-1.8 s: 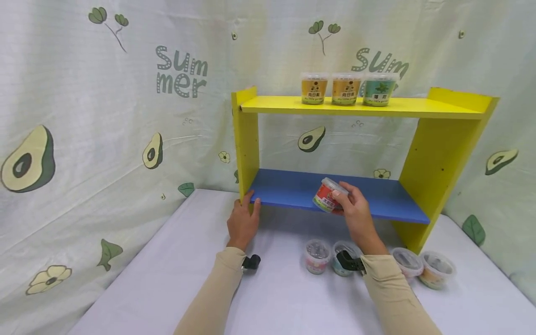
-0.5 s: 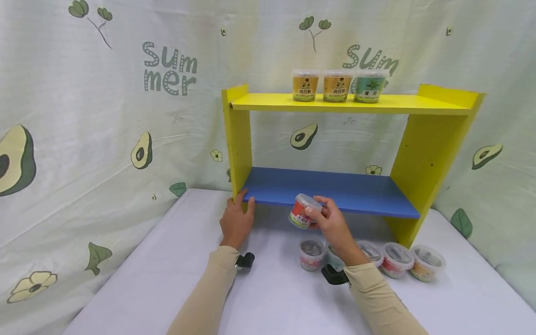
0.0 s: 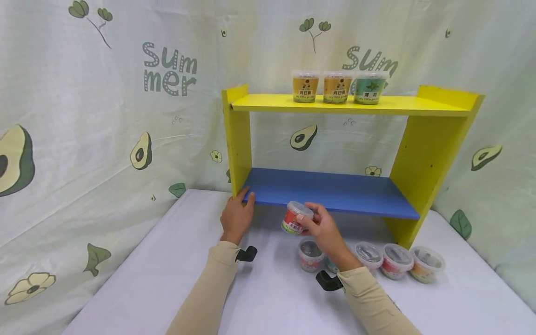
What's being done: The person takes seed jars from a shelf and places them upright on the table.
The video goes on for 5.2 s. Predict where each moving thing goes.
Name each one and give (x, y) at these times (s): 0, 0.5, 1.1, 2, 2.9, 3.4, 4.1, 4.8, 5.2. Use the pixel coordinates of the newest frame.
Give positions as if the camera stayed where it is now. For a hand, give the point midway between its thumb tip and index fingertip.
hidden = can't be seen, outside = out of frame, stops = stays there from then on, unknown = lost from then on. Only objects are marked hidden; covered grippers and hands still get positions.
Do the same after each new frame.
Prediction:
red-label seed jar: (296, 219) (286, 232) (279, 251) (279, 252) (277, 253) (279, 245) (283, 244) stops
right hand: (303, 212) (291, 227) (281, 249) (279, 254) (278, 260) (279, 252) (288, 249) (300, 224) (324, 209)

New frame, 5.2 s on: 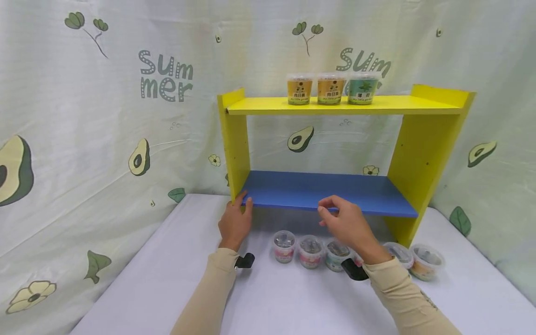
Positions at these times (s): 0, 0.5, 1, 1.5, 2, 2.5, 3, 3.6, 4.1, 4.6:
right hand: (321, 209) (352, 157) (382, 105) (395, 84) (396, 75) (391, 68) (386, 67) (366, 71) (363, 74) (368, 79)

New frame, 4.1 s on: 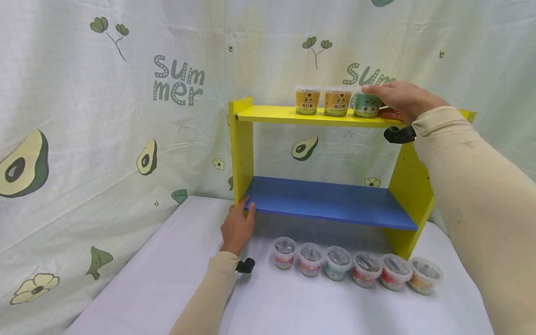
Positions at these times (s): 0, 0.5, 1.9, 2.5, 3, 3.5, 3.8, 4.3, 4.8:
teal-label seed jar: (367, 102) (370, 103) (402, 99) (405, 126) (397, 162) (393, 195) (388, 220) (383, 265) (380, 292)
right hand: (370, 88) (375, 93) (413, 84) (417, 113) (409, 154) (407, 189) (400, 214) (392, 253) (387, 280)

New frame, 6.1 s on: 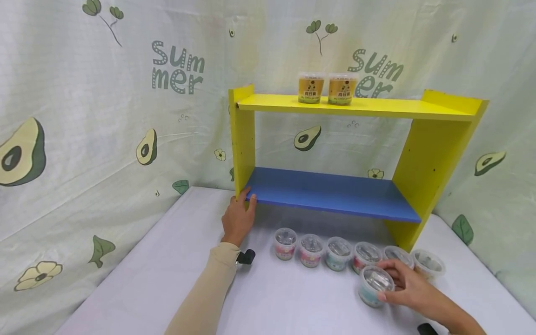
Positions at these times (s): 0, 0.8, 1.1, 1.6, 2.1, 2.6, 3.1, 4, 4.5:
right hand: (384, 280) (386, 280) (391, 276) (400, 262) (397, 227) (392, 182) (390, 106) (361, 73) (352, 67)

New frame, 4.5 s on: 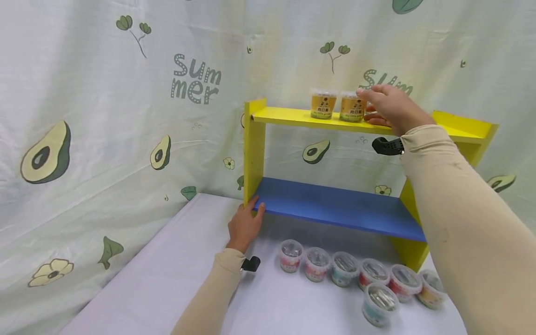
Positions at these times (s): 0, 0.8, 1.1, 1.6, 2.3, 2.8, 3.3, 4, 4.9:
orange-label seed jar: (353, 107) (353, 106) (353, 107) (357, 106) (361, 105) (363, 104) (367, 102) (370, 99) (385, 104)
right hand: (364, 85) (358, 99) (360, 99) (367, 92) (372, 92) (377, 88) (379, 87) (382, 84) (402, 85)

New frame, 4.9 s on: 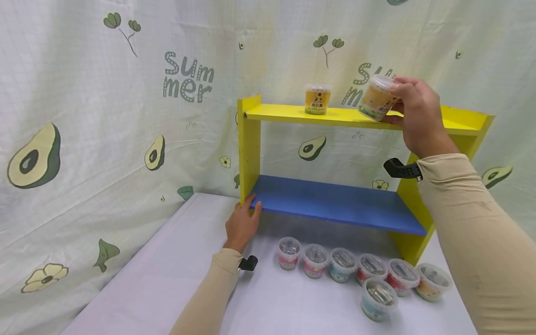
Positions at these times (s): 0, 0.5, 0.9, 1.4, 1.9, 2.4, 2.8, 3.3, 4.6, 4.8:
orange-label seed jar: (379, 99) (382, 103) (381, 116) (374, 140) (370, 162) (364, 196) (354, 227) (339, 250) (337, 284) (337, 284)
right hand: (395, 78) (402, 83) (402, 97) (391, 124) (387, 149) (378, 182) (367, 215) (349, 240) (341, 279) (340, 280)

